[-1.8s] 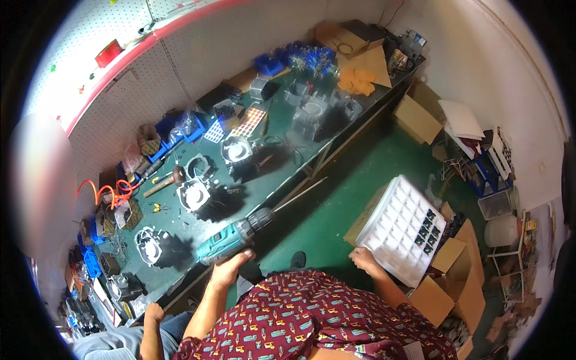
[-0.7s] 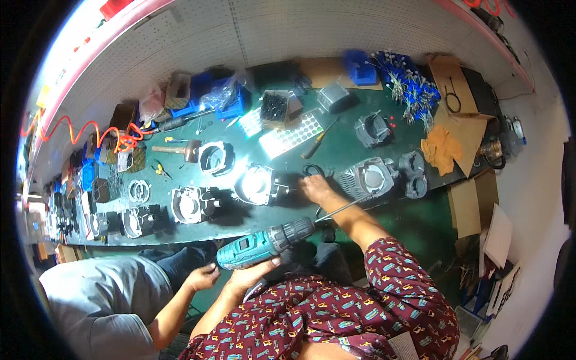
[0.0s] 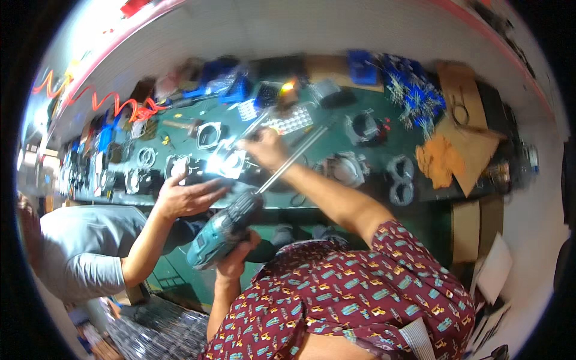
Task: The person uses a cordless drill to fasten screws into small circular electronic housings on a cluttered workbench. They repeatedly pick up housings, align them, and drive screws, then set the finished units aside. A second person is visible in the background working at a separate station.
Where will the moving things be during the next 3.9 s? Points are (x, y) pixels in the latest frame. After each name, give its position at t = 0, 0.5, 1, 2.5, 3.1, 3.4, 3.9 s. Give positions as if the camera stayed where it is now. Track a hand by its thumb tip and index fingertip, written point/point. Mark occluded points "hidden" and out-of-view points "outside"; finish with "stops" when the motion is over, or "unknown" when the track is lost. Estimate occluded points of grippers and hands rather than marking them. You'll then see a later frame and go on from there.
teal cordless drill: (222, 234) (202, 234) (221, 212) (230, 220) stops
left hand: (245, 247)/(249, 232) (224, 251)/(231, 232) (233, 231)/(237, 221) (241, 236)/(243, 228) (244, 238)/(243, 232) (246, 239)/(245, 230) (241, 237)/(243, 227)
right hand: (239, 143)/(241, 140) (230, 162)/(229, 165) (349, 184)/(342, 175) (332, 177)/(325, 169) (331, 180)/(327, 169) (333, 179)/(328, 170) (331, 182)/(323, 176)

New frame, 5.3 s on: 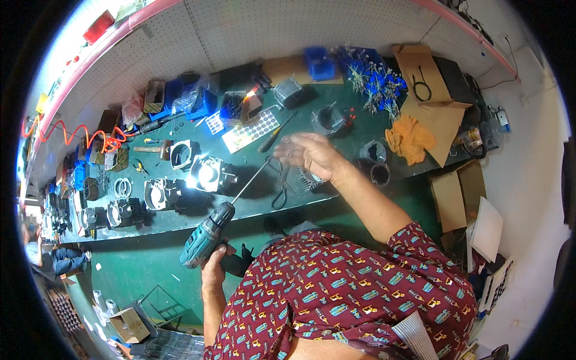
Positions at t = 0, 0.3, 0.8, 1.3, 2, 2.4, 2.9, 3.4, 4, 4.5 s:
teal cordless drill: (206, 238) (208, 239) (209, 239) (210, 239) (213, 236) (210, 240) (159, 273) (122, 296) (113, 275) (143, 256)
left hand: (222, 249)/(224, 239) (225, 251)/(225, 241) (225, 251)/(225, 242) (226, 250)/(226, 241) (228, 247)/(229, 238) (224, 248)/(228, 241) (172, 280)/(178, 271) (128, 299)/(133, 292) (120, 284)/(127, 278) (150, 272)/(156, 265)
right hand: (294, 137)/(284, 142) (293, 145)/(278, 143) (292, 150)/(275, 143) (282, 154)/(272, 144) (279, 158)/(270, 143) (263, 163)/(249, 149) (196, 169)/(194, 168) (143, 171)/(145, 164) (107, 225)/(110, 221) (202, 243)/(202, 237)

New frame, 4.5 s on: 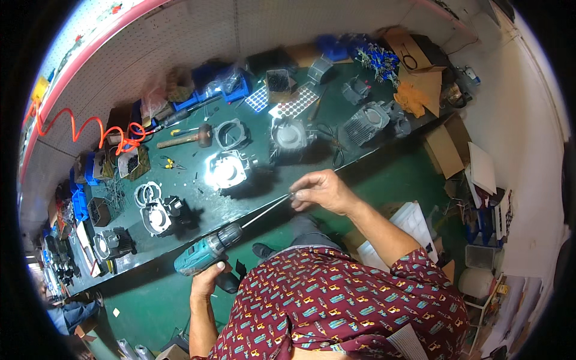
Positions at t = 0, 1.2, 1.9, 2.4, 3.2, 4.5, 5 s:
teal cordless drill: (206, 252) (252, 159) (265, 164) (265, 173) (248, 167) (230, 232) (168, 288)
left hand: (221, 265)/(222, 258) (259, 174)/(253, 166) (264, 177)/(257, 158) (265, 184)/(258, 177) (259, 185)/(249, 174) (247, 230)/(239, 224) (179, 283)/(173, 281)
right hand: (297, 193)/(291, 191) (291, 161)/(278, 157) (282, 144)/(276, 139) (281, 144)/(274, 140) (278, 146)/(270, 141) (248, 133)/(241, 126) (153, 169)/(148, 170)

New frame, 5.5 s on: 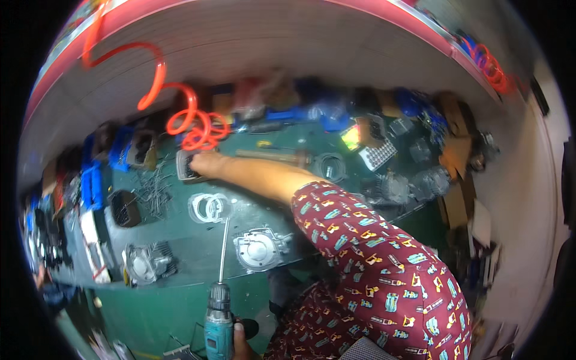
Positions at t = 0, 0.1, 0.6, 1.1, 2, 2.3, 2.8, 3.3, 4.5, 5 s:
teal cordless drill: (219, 328) (207, 316) (226, 246) (299, 228) (328, 203) (327, 209) (316, 204) (344, 177) (353, 181) (338, 210)
left hand: (239, 321)/(229, 313) (232, 312)/(224, 303) (236, 256)/(234, 243) (306, 242)/(305, 231) (334, 215)/(332, 206) (335, 222)/(329, 210) (324, 215)/(320, 207) (346, 187)/(342, 177) (359, 194)/(355, 183) (347, 222)/(341, 211)
right hand: (200, 170)/(201, 170) (198, 168)/(196, 166) (307, 203)/(304, 206) (366, 217)/(363, 211) (383, 186)/(379, 184) (383, 184)/(377, 184) (360, 168)/(359, 165) (356, 173)/(355, 164) (359, 175)/(356, 169) (378, 177)/(374, 176)

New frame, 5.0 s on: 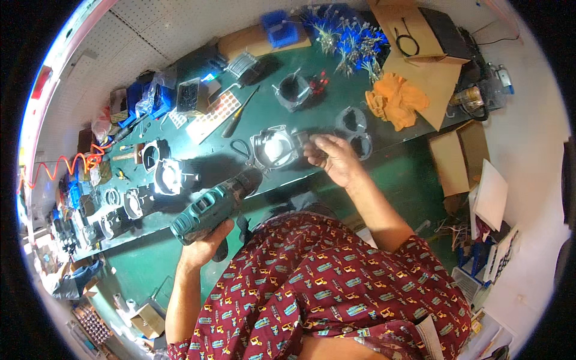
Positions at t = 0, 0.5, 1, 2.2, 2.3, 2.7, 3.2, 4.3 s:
teal cordless drill: (212, 207) (209, 217) (211, 218) (247, 205) (247, 204) (255, 210) (245, 209) (213, 221)
left hand: (229, 227)/(223, 209) (225, 235)/(221, 220) (228, 234)/(223, 222) (250, 221)/(240, 207) (249, 220)/(240, 206) (257, 226)/(246, 214) (258, 224)/(244, 212) (237, 235)/(226, 221)
right hand: (319, 140)/(312, 138) (308, 150)/(304, 148) (297, 143)/(287, 142) (268, 140)/(272, 138) (267, 141)/(271, 138) (267, 143)/(272, 140) (268, 136)/(270, 134) (277, 125)/(274, 131)

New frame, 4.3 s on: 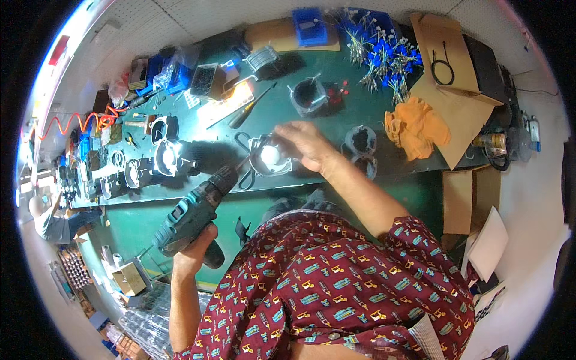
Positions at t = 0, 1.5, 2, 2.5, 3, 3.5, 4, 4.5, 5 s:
teal cordless drill: (194, 212) (208, 204) (205, 184) (208, 185) (196, 207) (198, 210) (199, 214) (197, 218) (224, 215)
left hand: (214, 231)/(207, 214) (217, 218)/(211, 212) (213, 200)/(210, 189) (216, 204)/(211, 191) (217, 223)/(209, 207) (218, 227)/(212, 212) (220, 230)/(212, 213) (216, 235)/(211, 220) (238, 229)/(234, 216)
right hand: (279, 128)/(275, 132) (277, 146)/(277, 138) (278, 147)/(273, 141) (278, 147)/(277, 140) (314, 128)/(309, 122) (294, 134)/(289, 132) (290, 136)/(286, 134) (289, 143)/(287, 150) (279, 144)/(282, 132)

